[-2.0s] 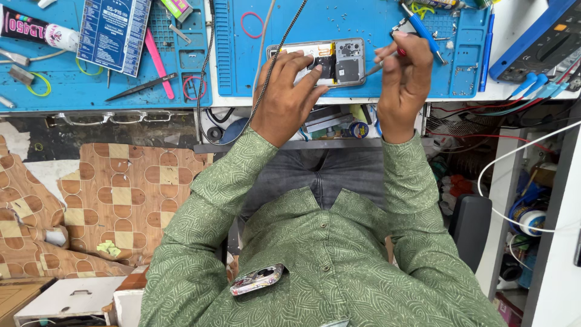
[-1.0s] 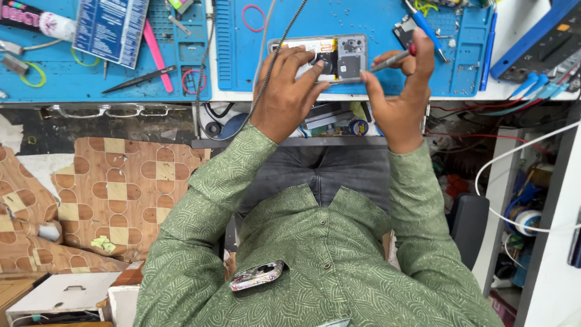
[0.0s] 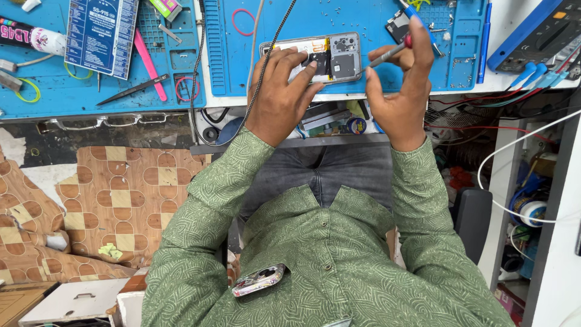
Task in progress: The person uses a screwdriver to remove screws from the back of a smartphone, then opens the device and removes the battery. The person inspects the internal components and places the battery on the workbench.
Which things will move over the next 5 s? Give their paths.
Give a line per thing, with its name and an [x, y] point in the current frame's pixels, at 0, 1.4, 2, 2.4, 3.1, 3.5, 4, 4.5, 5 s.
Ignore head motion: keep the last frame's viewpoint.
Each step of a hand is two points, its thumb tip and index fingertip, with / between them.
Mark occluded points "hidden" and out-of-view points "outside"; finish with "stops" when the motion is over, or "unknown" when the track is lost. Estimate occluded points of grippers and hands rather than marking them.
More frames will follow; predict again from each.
silver screwdriver with red cap: [388, 55] [412, 30] [388, 63] [384, 61] [380, 58] [374, 52] [381, 47] [371, 52] [369, 59]
right hand: [368, 67]/[415, 27] [393, 23]/outside [369, 61]/[418, 28] [359, 49]/[403, 22] [369, 64]/[391, 36] [372, 43]/[383, 16] [389, 36]/outside [368, 42]/[377, 8] [372, 58]/[376, 30]

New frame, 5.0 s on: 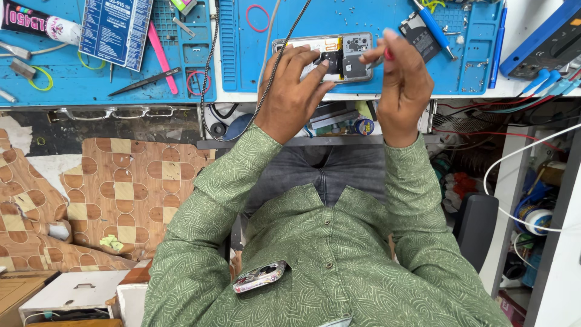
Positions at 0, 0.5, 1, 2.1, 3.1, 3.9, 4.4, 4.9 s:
silver screwdriver with red cap: [380, 60] [390, 62] [403, 54] [406, 58] [403, 59] [392, 55] [400, 63] [402, 61]
right hand: [384, 59]/[389, 31] [377, 56]/[409, 27] [377, 62]/[434, 25] [385, 60]/[444, 27] [384, 58]/[442, 27] [379, 62]/[416, 22] [380, 62]/[432, 31] [382, 63]/[437, 32]

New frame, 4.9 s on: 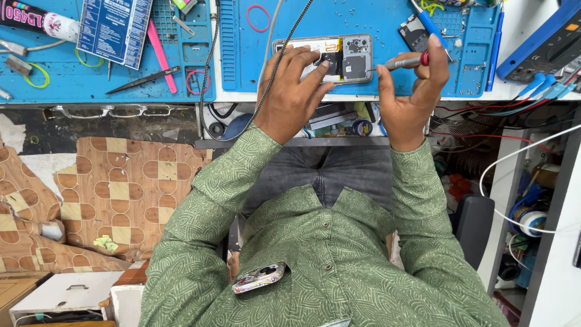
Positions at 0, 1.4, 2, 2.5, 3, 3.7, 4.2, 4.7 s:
silver screwdriver with red cap: [401, 64] [385, 72] [372, 62] [397, 34] [438, 44] [406, 63] [370, 66] [363, 64]
right hand: [381, 65]/[437, 35] [378, 67]/[379, 63] [368, 67]/[374, 58] [386, 23]/[396, 18] [417, 41]/[432, 28] [384, 63]/[432, 35] [353, 63]/[384, 31] [345, 72]/[370, 41]

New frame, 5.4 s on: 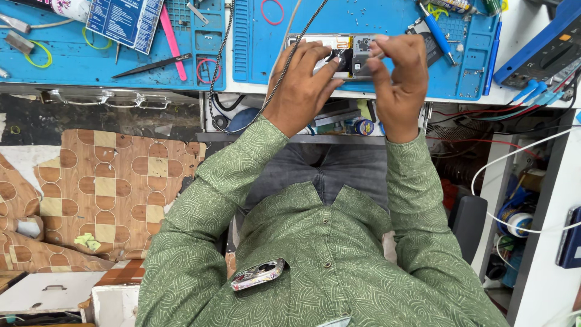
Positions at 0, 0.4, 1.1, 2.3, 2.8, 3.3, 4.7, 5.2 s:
silver screwdriver with red cap: [372, 60] [367, 57] [369, 57] [380, 62] [380, 61] [383, 62] [410, 59] [412, 54]
right hand: [369, 58]/[380, 37] [375, 57]/[380, 37] [372, 58]/[370, 31] [361, 58]/[406, 15] [357, 63]/[409, 19] [363, 68]/[412, 33] [390, 62]/[450, 37] [402, 43]/[437, 11]

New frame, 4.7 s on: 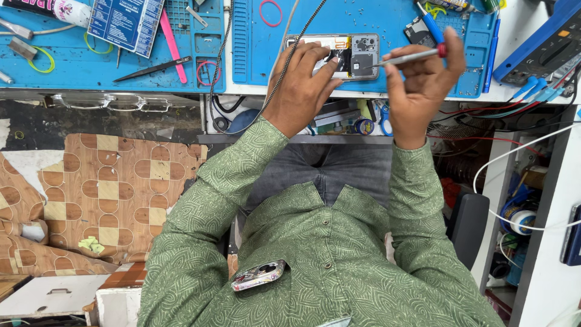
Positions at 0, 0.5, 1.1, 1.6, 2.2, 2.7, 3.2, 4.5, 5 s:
smartphone with exposed back: [332, 57] [332, 57] [328, 56] [330, 53] [326, 51] [329, 54] [339, 98] [287, 134] [281, 118]
silver screwdriver with red cap: [409, 58] [410, 54] [464, 58] [386, 108] [375, 117] hidden hidden [388, 134] [388, 134]
left hand: [340, 81]/[334, 60] [342, 79]/[337, 57] [338, 80]/[333, 58] [323, 65]/outside [318, 71]/outside [315, 55]/[315, 31] [321, 108]/[310, 96] [268, 120]/[275, 99] [292, 111]/[273, 78]
right hand: [390, 61]/[449, 35] [401, 42]/[435, 10] [435, 50]/[526, 43] [390, 105]/[387, 96] [380, 113]/[385, 105] [359, 121]/[362, 112] [376, 122]/[393, 90] [312, 166]/[315, 145] [327, 162]/[316, 156]

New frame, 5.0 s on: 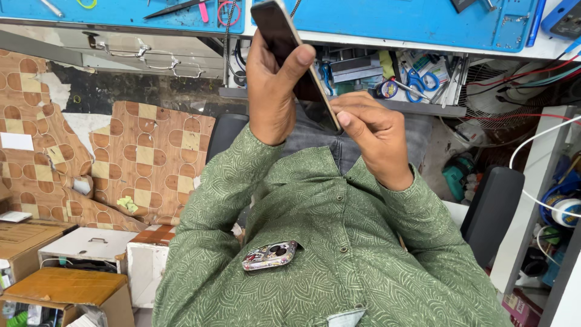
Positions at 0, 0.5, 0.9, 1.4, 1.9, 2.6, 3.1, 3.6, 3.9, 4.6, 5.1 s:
smartphone with exposed back: [297, 66] [312, 56] [318, 70] [316, 65] [320, 11] [339, 9] [340, 10] [325, 16] [294, 28] [299, 129] [304, 130]
small SIM card tray: hidden hidden hidden hidden hidden [366, 58] [369, 58] [356, 60] [369, 39] hidden hidden
left hand: [307, 53]/[293, 25] [342, 53]/[318, 11] [351, 63]/[326, 29] [358, 61]/[318, 27] outside outside outside outside [327, 9]/outside [320, 125]/[300, 95] [324, 126]/[307, 97]
right hand: [341, 117]/[331, 112] [349, 119]/[341, 115] [354, 128]/[350, 123] [362, 110]/[363, 99] [359, 55]/[361, 56] [373, 49]/[375, 53] [385, 50]/[386, 56] [369, 49]/[367, 51] [382, 26]/[382, 29] unknown

